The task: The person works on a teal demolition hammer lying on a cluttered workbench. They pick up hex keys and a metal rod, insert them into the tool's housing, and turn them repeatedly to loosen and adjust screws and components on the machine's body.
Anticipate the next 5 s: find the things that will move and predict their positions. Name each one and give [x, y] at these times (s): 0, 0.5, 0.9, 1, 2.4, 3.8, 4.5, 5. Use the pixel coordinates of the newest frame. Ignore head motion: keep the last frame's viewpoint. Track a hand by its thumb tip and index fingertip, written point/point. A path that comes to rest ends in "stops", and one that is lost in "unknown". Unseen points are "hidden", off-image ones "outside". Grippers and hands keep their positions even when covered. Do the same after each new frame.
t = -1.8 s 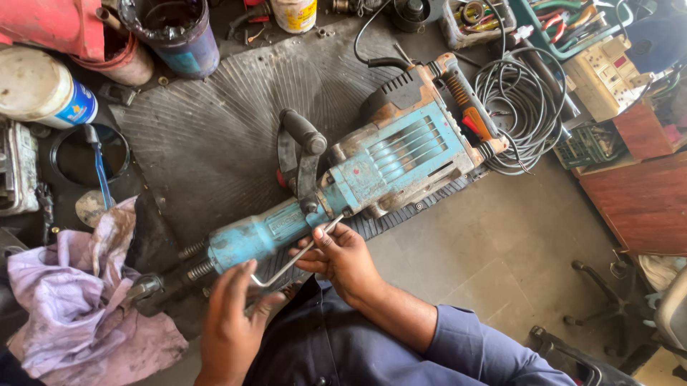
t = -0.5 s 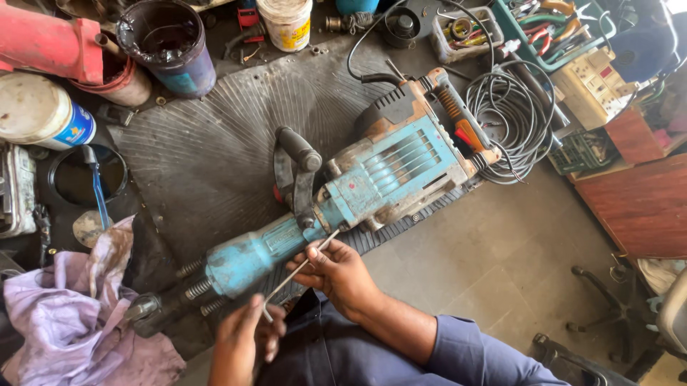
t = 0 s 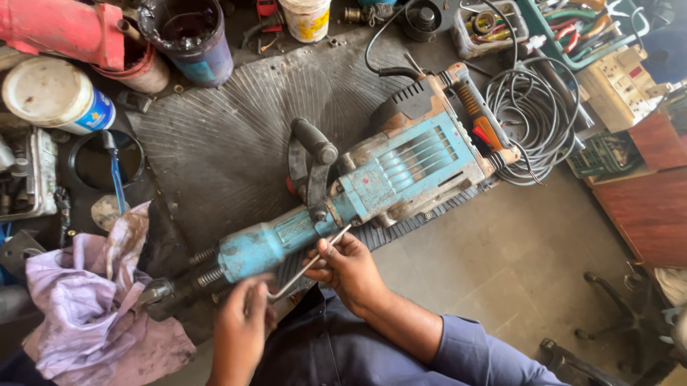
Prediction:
silver L-shaped hex key: [308, 264] [332, 243] [334, 237] [335, 237] [281, 272] [337, 234] [285, 281] [285, 285]
left hand: [268, 288]/[271, 280] [273, 287]/[285, 311] [270, 298]/[274, 280] [268, 292]/[278, 282] [262, 287]/[273, 299] [272, 284]/[274, 282] [294, 309]/[290, 307] [266, 278]/[264, 284]
right hand: [324, 242]/[322, 246] [305, 299]/[300, 288] [296, 288]/[281, 279] [297, 288]/[283, 279] [311, 270]/[296, 262] [301, 289]/[291, 281] [299, 282]/[291, 272] [302, 283]/[291, 274]

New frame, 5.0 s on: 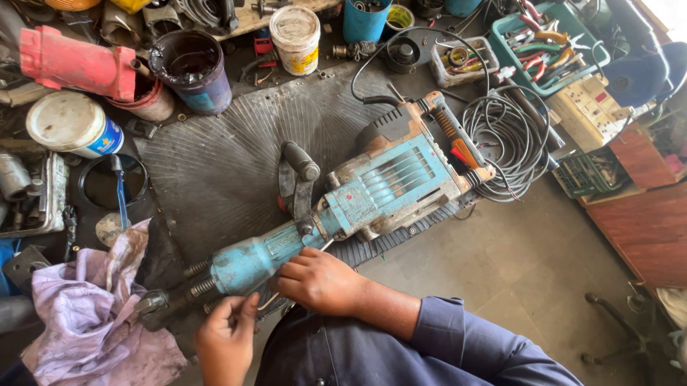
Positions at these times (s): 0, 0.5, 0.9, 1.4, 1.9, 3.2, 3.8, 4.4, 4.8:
silver L-shaped hex key: [273, 298] [274, 295] [280, 292] [278, 283] [284, 269] [299, 252] [313, 245] [303, 260] [275, 271]
left hand: [255, 292]/[254, 298] [277, 320]/[279, 312] [278, 306]/[265, 297] [268, 293]/[263, 287] [269, 275]/[271, 263] [287, 257]/[281, 260] [301, 256]/[289, 256] [289, 272]/[281, 264] [268, 292]/[261, 283]
right hand: [289, 296]/[278, 287] [286, 296]/[280, 288] [286, 292]/[281, 281] [298, 281]/[288, 275] [301, 273]/[288, 260] [321, 251]/[310, 244] [336, 243]/[335, 228] [328, 261]/[321, 249] [334, 155]/[332, 145]

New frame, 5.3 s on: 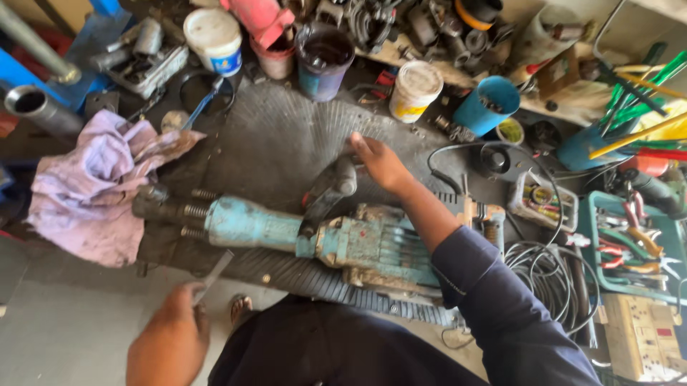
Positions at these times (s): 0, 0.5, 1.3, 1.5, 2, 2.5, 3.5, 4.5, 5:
silver L-shaped hex key: [213, 276] [241, 215] [273, 216] [271, 199] [315, 200] [330, 184] [329, 186] hidden hidden
black side handle with red knob: [335, 188] [344, 266] [309, 297] [309, 304] stops
left hand: [203, 308]/[199, 280] [212, 242]/[216, 221] [242, 226]/[257, 211] [234, 217]/[254, 199] [314, 214]/[319, 210] [329, 205]/[338, 201] [328, 199]/[333, 198] [380, 117]/[362, 130] [380, 124]/[366, 132]
right hand: [347, 142]/[347, 144] [350, 252]/[349, 228] [315, 308]/[317, 308] [308, 318]/[317, 313] [303, 317]/[315, 311] [344, 324]/[359, 307] [360, 287]/[369, 265] [319, 244]/[353, 213] [318, 241]/[353, 203]

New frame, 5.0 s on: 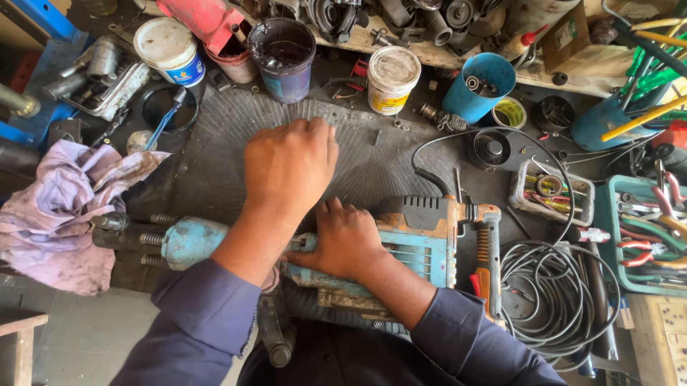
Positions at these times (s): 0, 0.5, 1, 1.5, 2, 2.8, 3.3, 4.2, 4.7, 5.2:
silver L-shaped hex key: hidden [288, 239] [289, 236] [290, 233] [291, 231] [295, 207] [277, 192] [246, 275] [259, 267] [273, 293]
left hand: [332, 130]/[316, 141] [335, 132]/[320, 135] [364, 130]/[330, 134] [367, 130]/[345, 127] [362, 163]/[347, 147] [311, 248]/[306, 236] [299, 228]/[290, 217] [285, 240]/[297, 234] [295, 237]/[308, 237] [301, 240]/[305, 246]
right hand: [287, 258]/[328, 212] [284, 257]/[319, 231] [291, 257]/[320, 232] [290, 257]/[320, 238] [283, 267]/[320, 244] [336, 248]/[348, 233] [335, 247]/[348, 233] [334, 247]/[348, 232] [331, 246]/[347, 232] [326, 257]/[335, 239]

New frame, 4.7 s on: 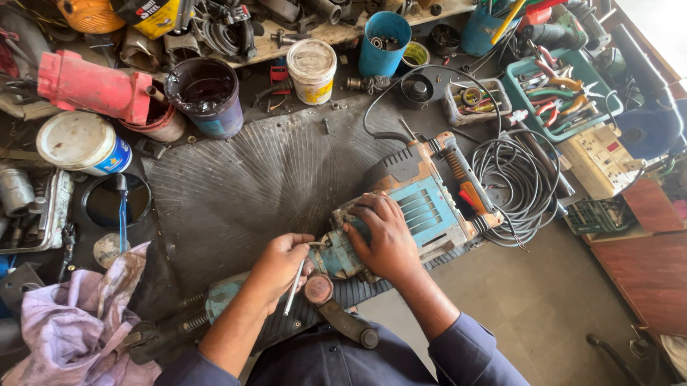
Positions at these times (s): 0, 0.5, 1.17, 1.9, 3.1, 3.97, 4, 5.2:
silver L-shaped hex key: [295, 283] [320, 296] [318, 271] [363, 265] [309, 279] [316, 250] [318, 256] [300, 233]
left hand: [311, 241]/[319, 236] [317, 240]/[321, 244] [308, 254]/[313, 244] [312, 258]/[321, 244] [306, 258]/[309, 250] [313, 255]/[312, 246] [315, 254]/[312, 246] [300, 184]/[289, 201]
right hand: [347, 229]/[353, 210] [350, 239]/[351, 220] [323, 323]/[311, 310] [371, 273]/[385, 237] [391, 232]/[391, 224] stops

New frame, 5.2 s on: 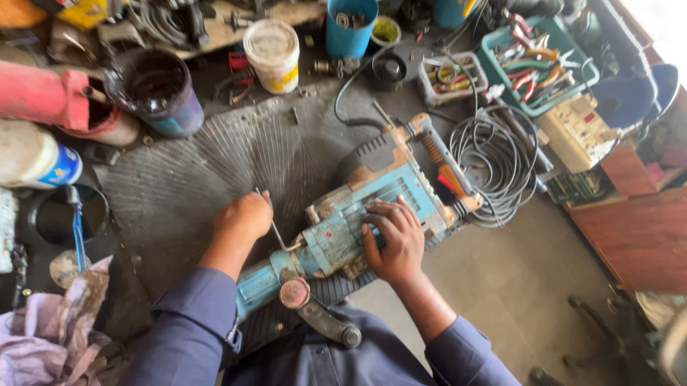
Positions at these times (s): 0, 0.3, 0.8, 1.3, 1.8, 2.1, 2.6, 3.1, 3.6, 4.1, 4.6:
silver L-shaped hex key: [275, 231] [271, 222] [274, 204] [270, 233] [289, 249] [298, 259] [274, 227] [288, 269] [284, 254] [258, 215] [264, 224]
left hand: [269, 179]/[260, 198] [276, 178]/[282, 197] [270, 212]/[272, 195] [259, 254]/[256, 245] [287, 250]/[290, 256] [301, 260]/[302, 264] [274, 236]/[282, 250] [289, 271]/[283, 273] [288, 256]/[294, 256] [242, 158]/[256, 194] [270, 191]/[259, 201]
right hand: [366, 225]/[366, 219] [365, 225]/[366, 218] [366, 226]/[367, 220] [367, 225]/[367, 218] [368, 227]/[368, 219] [369, 227]/[369, 219] [367, 228]/[370, 219] [360, 231]/[361, 221] [351, 239]/[354, 228] stops

